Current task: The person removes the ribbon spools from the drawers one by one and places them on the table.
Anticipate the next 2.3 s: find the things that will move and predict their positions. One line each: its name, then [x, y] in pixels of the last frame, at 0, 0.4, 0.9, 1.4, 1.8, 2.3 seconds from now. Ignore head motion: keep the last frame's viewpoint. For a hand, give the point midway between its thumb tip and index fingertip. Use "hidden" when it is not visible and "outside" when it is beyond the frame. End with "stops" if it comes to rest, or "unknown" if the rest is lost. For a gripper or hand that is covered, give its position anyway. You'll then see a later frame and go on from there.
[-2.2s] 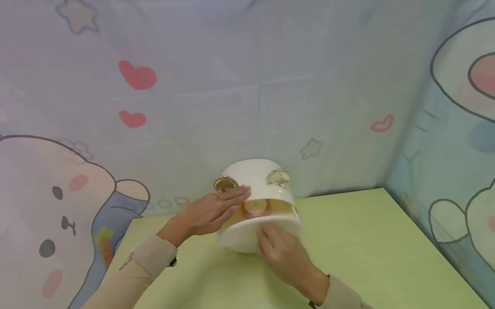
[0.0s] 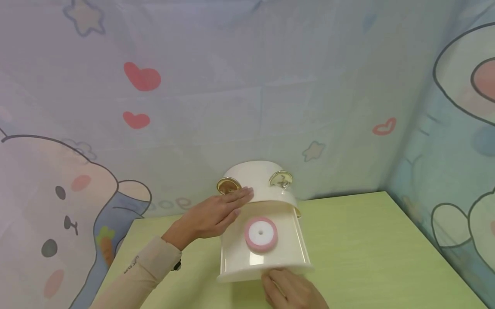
right hand: [265, 273] [260, 273] [265, 252] [275, 236] [269, 228] [259, 234]

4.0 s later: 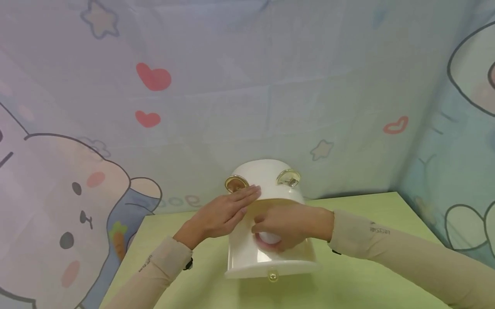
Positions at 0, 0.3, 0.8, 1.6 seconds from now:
pink ribbon spool: [268, 234] [270, 233] [280, 229] [306, 224]
right hand: [262, 235] [261, 233] [272, 232] [294, 225]

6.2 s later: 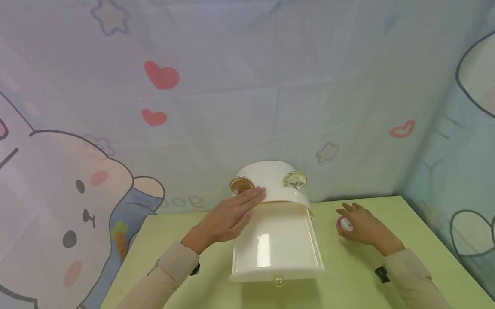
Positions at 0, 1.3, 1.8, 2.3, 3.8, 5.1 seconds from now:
white arched drawer with gold knob: [276, 247] [276, 247] [276, 247] [276, 247] [276, 247] [278, 237]
right hand: [331, 216] [316, 230] [303, 259] unknown

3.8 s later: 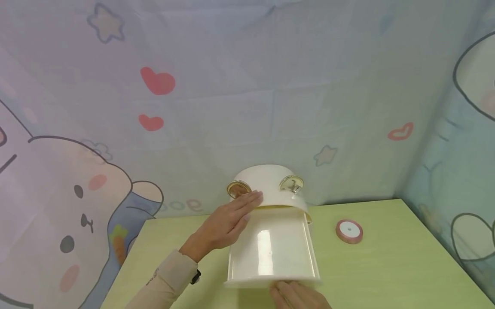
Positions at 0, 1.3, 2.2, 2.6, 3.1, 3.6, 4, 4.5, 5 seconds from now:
white arched drawer with gold knob: [272, 251] [274, 241] [273, 230] [272, 226] [271, 222] stops
right hand: [267, 290] [272, 254] [267, 236] [265, 229] [266, 222] [265, 218] [265, 218] [264, 219] [269, 236]

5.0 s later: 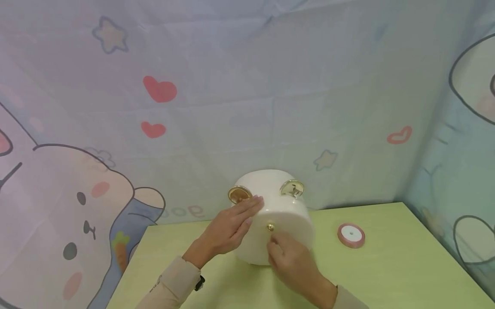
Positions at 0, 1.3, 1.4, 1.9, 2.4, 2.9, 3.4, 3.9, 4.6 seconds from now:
white rectangular drawer with gold knob: [272, 244] [272, 244] [272, 244] [272, 247] [273, 251] [276, 257] [277, 260] [277, 264] [278, 270]
right hand: [270, 241] [269, 238] [269, 238] [271, 240] [271, 251] [272, 263] [274, 270] [273, 278] [270, 298]

